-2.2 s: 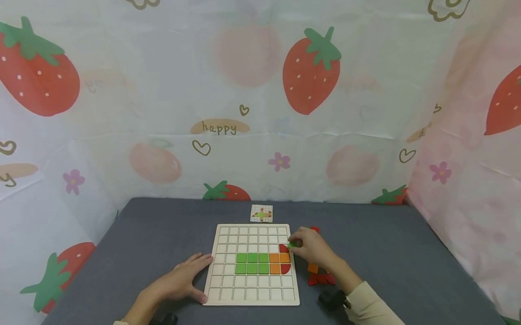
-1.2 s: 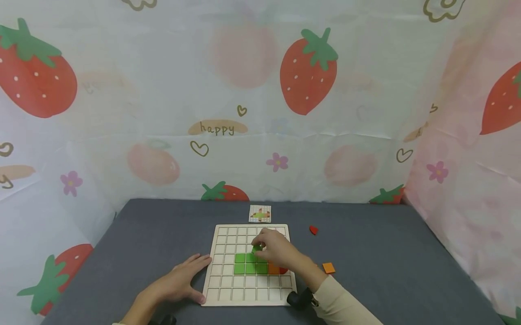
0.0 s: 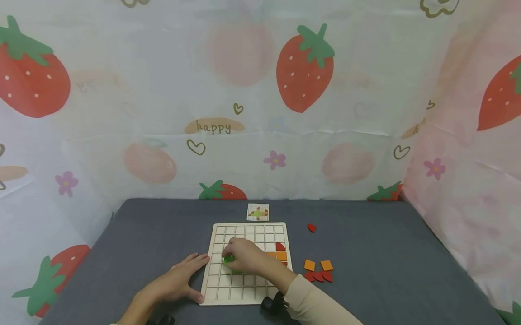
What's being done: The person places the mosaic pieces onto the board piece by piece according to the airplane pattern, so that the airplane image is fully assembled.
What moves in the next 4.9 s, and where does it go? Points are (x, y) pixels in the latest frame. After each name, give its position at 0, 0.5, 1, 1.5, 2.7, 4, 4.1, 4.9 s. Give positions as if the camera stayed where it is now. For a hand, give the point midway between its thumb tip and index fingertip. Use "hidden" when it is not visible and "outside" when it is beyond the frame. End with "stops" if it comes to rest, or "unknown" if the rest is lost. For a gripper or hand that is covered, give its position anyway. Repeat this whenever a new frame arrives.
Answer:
right hand: (224, 255) (221, 260) (221, 262) (222, 262) (225, 259) (272, 247) (277, 247) (307, 264)

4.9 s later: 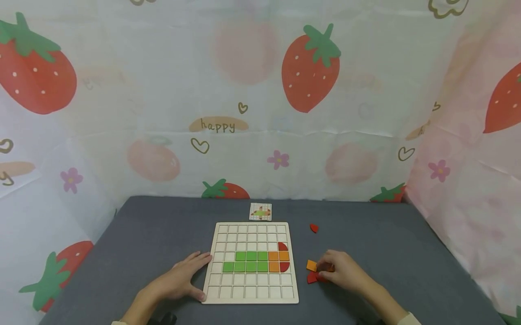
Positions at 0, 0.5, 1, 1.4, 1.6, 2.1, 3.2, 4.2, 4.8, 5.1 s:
red quarter-circle tile: hidden hidden (330, 277) (332, 277) (332, 277) (332, 274) (314, 263) (284, 241) (263, 239) (253, 241)
right hand: (310, 265) (314, 272) (319, 274) (319, 275) (320, 275) (319, 272) (303, 258) (276, 238) (256, 236) (247, 239)

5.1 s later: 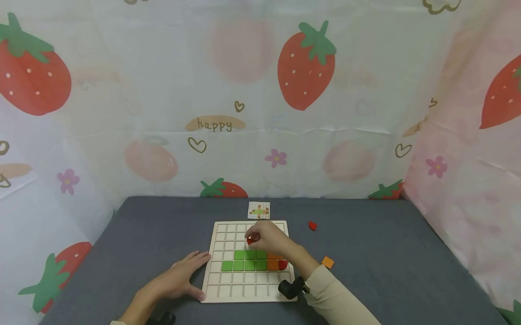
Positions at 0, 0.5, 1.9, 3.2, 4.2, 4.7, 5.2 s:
red quarter-circle tile: (251, 240) (236, 246) (227, 253) stops
right hand: (245, 237) (232, 243) (226, 249) stops

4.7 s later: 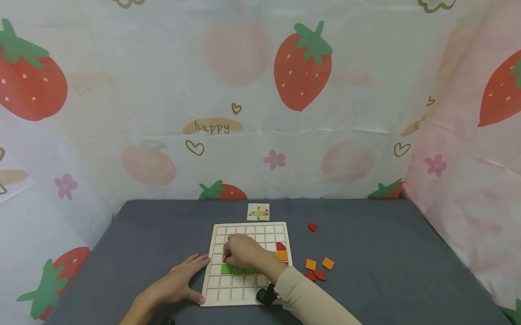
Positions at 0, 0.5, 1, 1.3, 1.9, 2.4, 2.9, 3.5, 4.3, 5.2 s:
right hand: (227, 253) (227, 253) (234, 239) (248, 233) (278, 234) (298, 252) (308, 268) (309, 272) (312, 276) (309, 268)

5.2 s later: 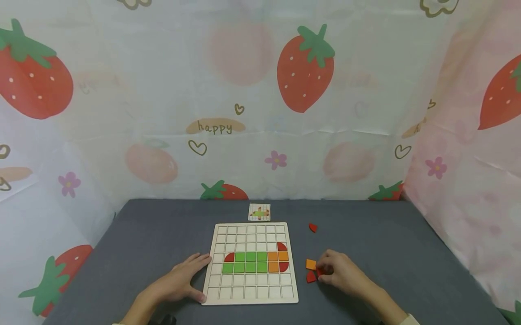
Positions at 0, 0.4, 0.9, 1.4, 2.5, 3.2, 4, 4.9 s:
red quarter-circle tile: (321, 270) (314, 264) (299, 255) (276, 248) (233, 253) (219, 261) (215, 269) (215, 269)
right hand: (310, 268) (305, 259) (289, 249) (268, 243) (229, 251) (216, 258) (217, 261) (219, 263)

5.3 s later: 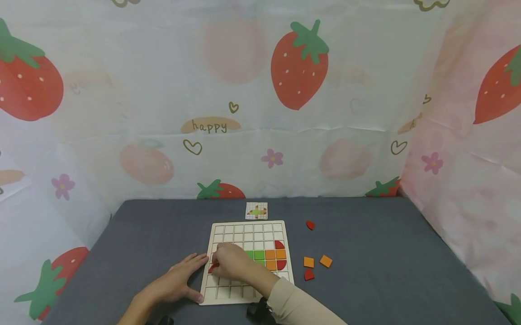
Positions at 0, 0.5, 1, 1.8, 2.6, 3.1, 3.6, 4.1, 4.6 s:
right hand: (215, 262) (219, 254) (236, 249) (270, 244) (298, 246) (309, 251) (312, 255) stops

